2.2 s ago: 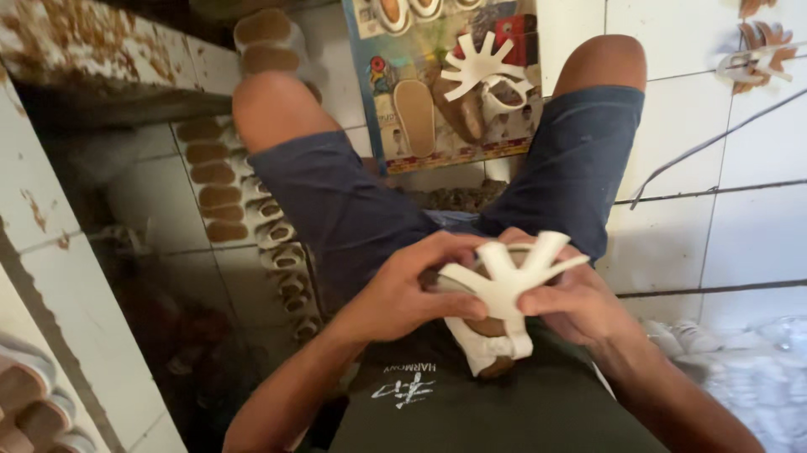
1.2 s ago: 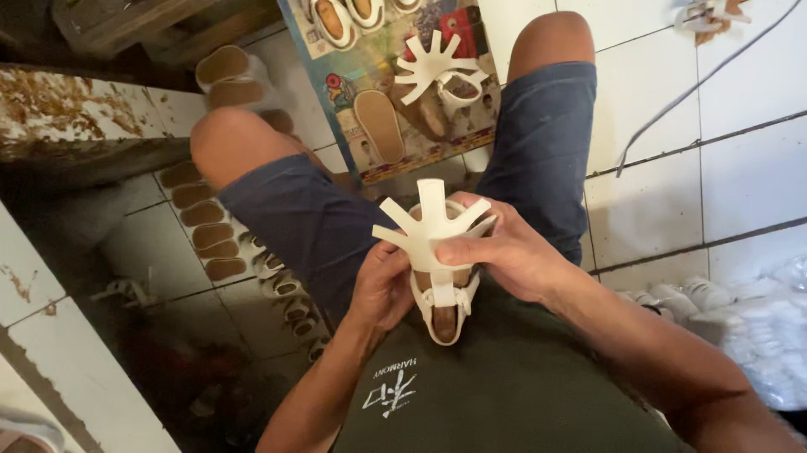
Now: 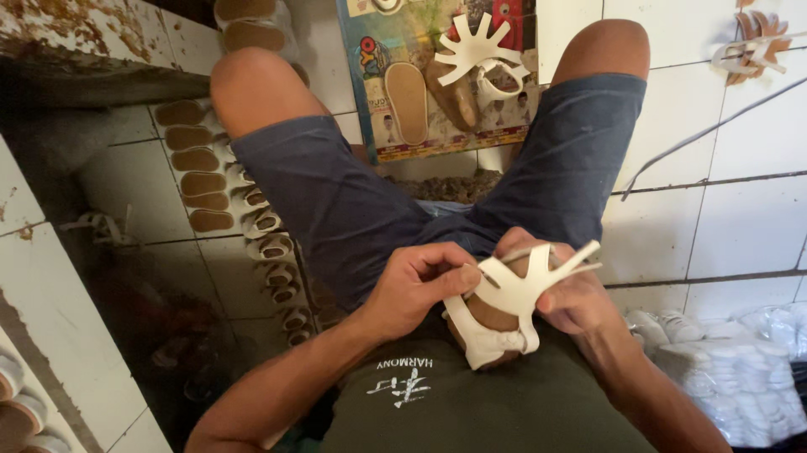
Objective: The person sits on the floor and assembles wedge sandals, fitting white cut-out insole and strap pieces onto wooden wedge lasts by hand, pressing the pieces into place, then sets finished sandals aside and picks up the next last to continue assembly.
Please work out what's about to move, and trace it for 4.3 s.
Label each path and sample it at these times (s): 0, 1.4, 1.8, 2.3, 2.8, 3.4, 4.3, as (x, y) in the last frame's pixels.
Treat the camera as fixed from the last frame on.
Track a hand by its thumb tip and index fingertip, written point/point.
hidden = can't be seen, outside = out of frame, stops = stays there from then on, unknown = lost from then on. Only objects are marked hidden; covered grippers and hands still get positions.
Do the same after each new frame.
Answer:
white strappy sandal on wooden last: (498, 306) (481, 302) (481, 306) (485, 307) (486, 307) (483, 330) (452, 283)
left hand: (469, 279)/(477, 279) (479, 289)/(473, 254) (485, 295)/(466, 248) (481, 298)/(471, 258) (482, 315)/(476, 267) (487, 343)/(476, 291) (424, 270)/(420, 231)
right hand: (547, 306)/(502, 267) (502, 243)/(505, 240) (487, 238)/(497, 250) (513, 250)/(510, 224) (530, 274)/(506, 256) (524, 322)/(499, 296) (478, 238)/(475, 241)

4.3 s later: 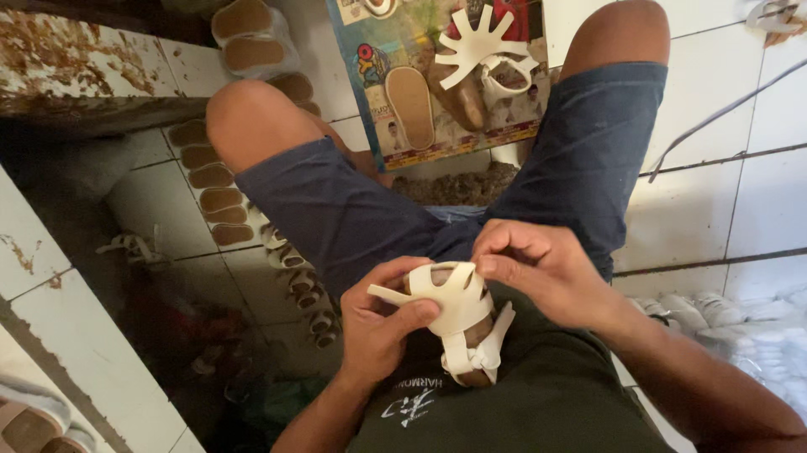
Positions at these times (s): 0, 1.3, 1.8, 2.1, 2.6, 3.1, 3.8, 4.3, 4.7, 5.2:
white strappy sandal on wooden last: (462, 317) (476, 344) (471, 288) (473, 269) (506, 359) (504, 361) (502, 390) (435, 213) (437, 191) (430, 205)
left hand: (431, 307)/(426, 264) (467, 342)/(462, 297) (459, 270)/(434, 199) (441, 239)/(439, 226) (487, 314)/(544, 242) (469, 348)/(475, 319) (483, 349)/(529, 286) (412, 216)/(432, 191) (406, 183)/(420, 157) (457, 262)/(422, 174)
right hand: (485, 268)/(483, 271) (490, 292)/(483, 296) (524, 309)/(512, 200) (512, 317)/(500, 277) (540, 354)/(519, 311) (529, 331)/(507, 289) (524, 415)/(480, 326) (479, 326)/(513, 201) (474, 234)/(493, 180) (470, 269)/(492, 222)

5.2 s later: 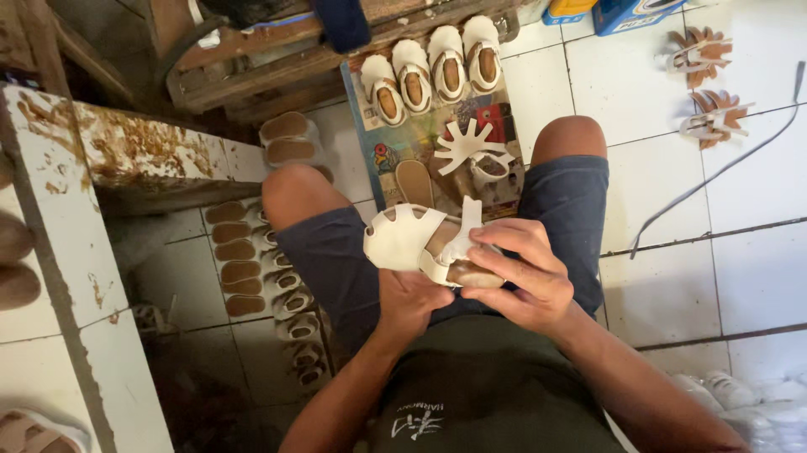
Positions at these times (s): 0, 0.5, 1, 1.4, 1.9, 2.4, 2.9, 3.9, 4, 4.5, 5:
white strappy sandal on wooden last: (431, 244) (446, 195) (419, 171) (339, 226) (344, 226) (349, 223) (357, 226) (385, 253) (386, 251) (388, 237) (404, 192)
left hand: (452, 289)/(427, 226) (466, 236)/(436, 210) (409, 222)/(389, 213) (352, 239)/(339, 228) (348, 228)/(336, 223) (349, 226)/(340, 218) (360, 249)/(343, 234) (370, 282)/(356, 271) (370, 282)/(356, 271) (371, 276)/(353, 266) (356, 236)/(403, 225)
right hand: (462, 292)/(474, 249) (500, 213)/(494, 186) (446, 210)/(454, 188) (352, 236)/(341, 227) (343, 216)/(341, 208) (352, 218)/(353, 208) (357, 238)/(340, 183) (376, 241)/(357, 222) (377, 237)/(363, 230) (378, 212)/(360, 197) (380, 154)/(378, 167)

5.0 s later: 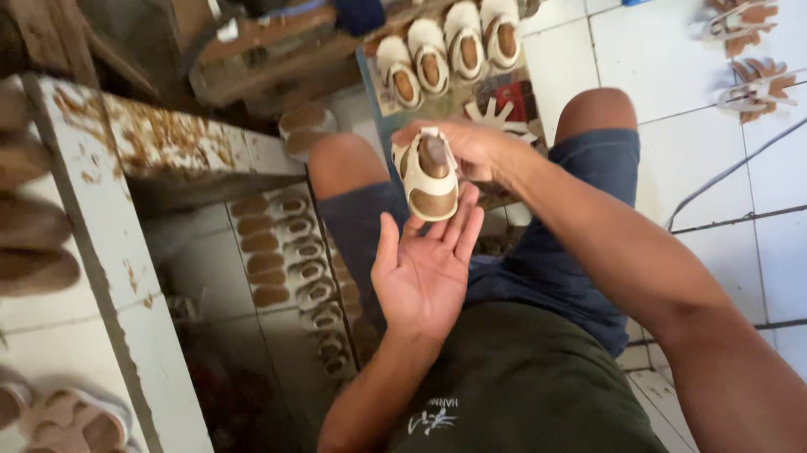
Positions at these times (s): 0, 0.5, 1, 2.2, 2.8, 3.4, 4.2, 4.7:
white strappy sandal on wooden last: (427, 172) (442, 178) (445, 188) (387, 218) (403, 199) (452, 141) (426, 157) (438, 168)
left hand: (381, 214)/(429, 201) (404, 218)/(452, 198) (407, 222)/(403, 218) (393, 240)/(376, 230) (402, 231)/(371, 215) (443, 184)/(411, 132) (383, 139)/(432, 125) (401, 149)/(450, 140)
right hand: (402, 133)/(400, 147) (420, 142)/(433, 145) (433, 174)/(428, 135) (408, 211)/(386, 209) (409, 173)/(400, 134) (463, 169)/(464, 115) (480, 201)/(477, 166) (470, 217)/(470, 175)

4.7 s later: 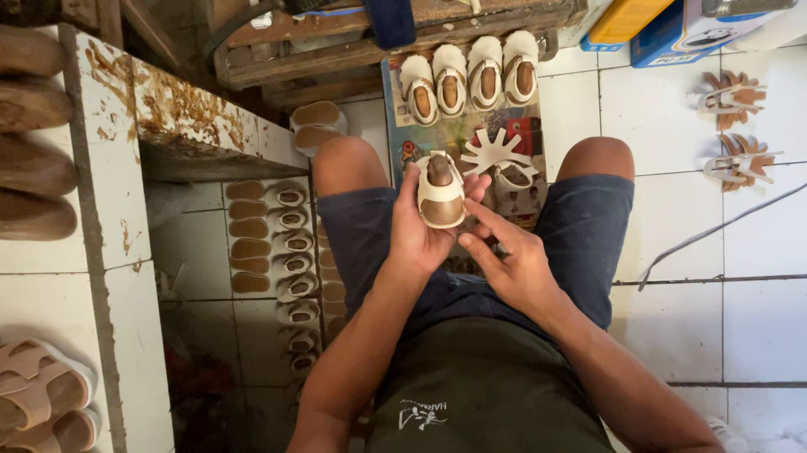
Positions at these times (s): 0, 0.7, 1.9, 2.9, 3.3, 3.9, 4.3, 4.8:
white strappy sandal on wooden last: (440, 190) (479, 169) (473, 285) (472, 295) (422, 277) (110, 277) (129, 289) (403, 179)
left hand: (409, 166)/(455, 166) (478, 209)/(451, 141) (459, 270)/(473, 255) (470, 278)/(465, 271) (385, 267)/(428, 231) (136, 290)/(60, 290) (147, 304)/(68, 290) (404, 193)/(382, 156)
right hand: (463, 241)/(469, 203) (503, 209)/(494, 171) (487, 261)/(471, 236) (478, 271)/(468, 263) (471, 237)/(457, 211) (473, 211)/(469, 204) (471, 215)/(468, 207) (462, 221)/(467, 187)

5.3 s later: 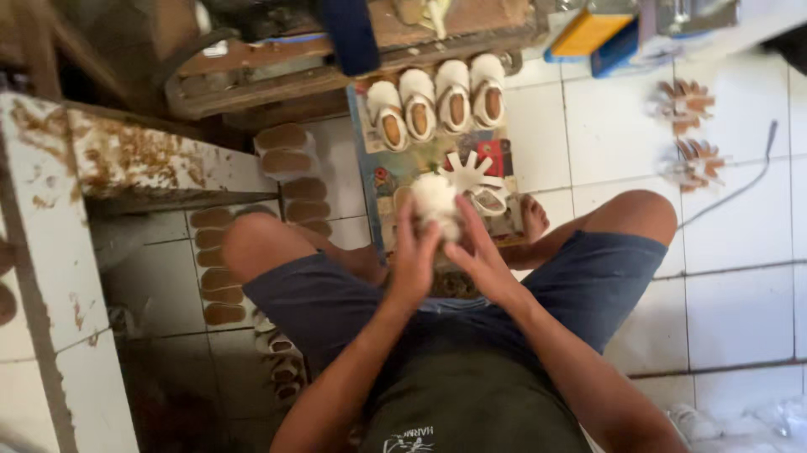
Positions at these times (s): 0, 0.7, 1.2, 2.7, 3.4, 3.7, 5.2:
white strappy sandal on wooden last: (435, 205) (365, 214) (341, 114) (320, 89) (356, 109) (360, 121) (360, 121)
white strappy sandal on wooden last: (387, 116) (387, 116) (387, 116) (389, 95) (394, 110) stops
flat brown insole: (412, 214) (412, 214) (412, 214) (412, 214) (412, 214) (411, 211) (429, 185)
left hand: (434, 224)/(417, 196) (370, 212)/(345, 198) (346, 111)/(322, 101) (329, 94)/(298, 91) (382, 119)/(341, 106) (424, 212)/(383, 189) (482, 309)/(420, 195)
right hand: (448, 245)/(461, 198) (474, 99)/(522, 43) (446, 85)/(464, 41) (369, 110)/(359, 62) (447, 225)/(471, 224) (445, 226)/(461, 227) (473, 282)/(497, 244)

